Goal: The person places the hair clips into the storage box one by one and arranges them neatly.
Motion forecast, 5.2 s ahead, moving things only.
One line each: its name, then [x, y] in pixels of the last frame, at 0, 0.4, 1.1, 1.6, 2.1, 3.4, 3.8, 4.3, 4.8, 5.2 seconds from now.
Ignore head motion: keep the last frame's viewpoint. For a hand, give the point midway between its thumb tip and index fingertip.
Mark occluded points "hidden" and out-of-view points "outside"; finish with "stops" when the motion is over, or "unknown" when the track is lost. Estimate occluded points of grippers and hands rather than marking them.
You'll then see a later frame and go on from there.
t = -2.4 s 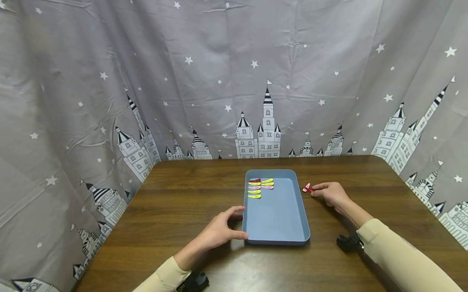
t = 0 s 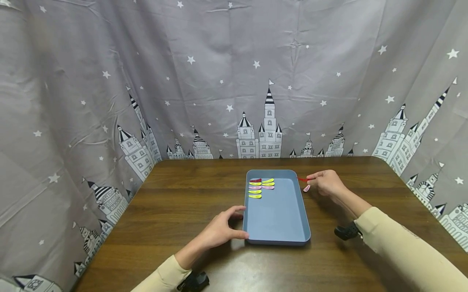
red hair clip: [303, 179] [293, 177] [278, 177] [270, 180] [269, 186] [268, 190] stops
right hand: [298, 181] [288, 178] [271, 178] [266, 182] [263, 186] [262, 190] [263, 190] [262, 191] [264, 187] [268, 181]

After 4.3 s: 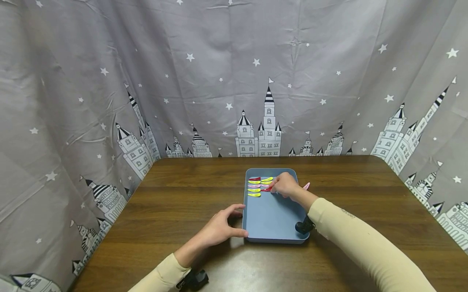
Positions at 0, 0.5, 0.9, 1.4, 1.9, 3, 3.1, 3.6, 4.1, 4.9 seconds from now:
right hand: [261, 189] [263, 186] [267, 179] [283, 173] [297, 177] [299, 185] [299, 185] [296, 185] [297, 189] [300, 189]

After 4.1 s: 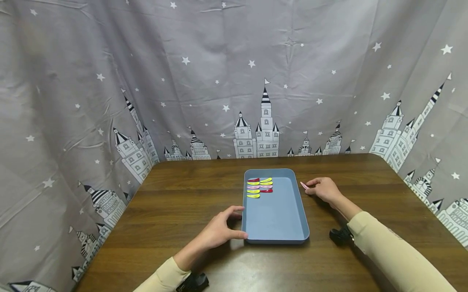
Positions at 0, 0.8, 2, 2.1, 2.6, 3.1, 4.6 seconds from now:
light pink hair clip: [304, 186] [305, 186] [306, 182] [306, 182] [301, 179] [292, 181] [268, 194]
right hand: [296, 189] [299, 189] [302, 184] [302, 183] [297, 181] [286, 183] [264, 194]

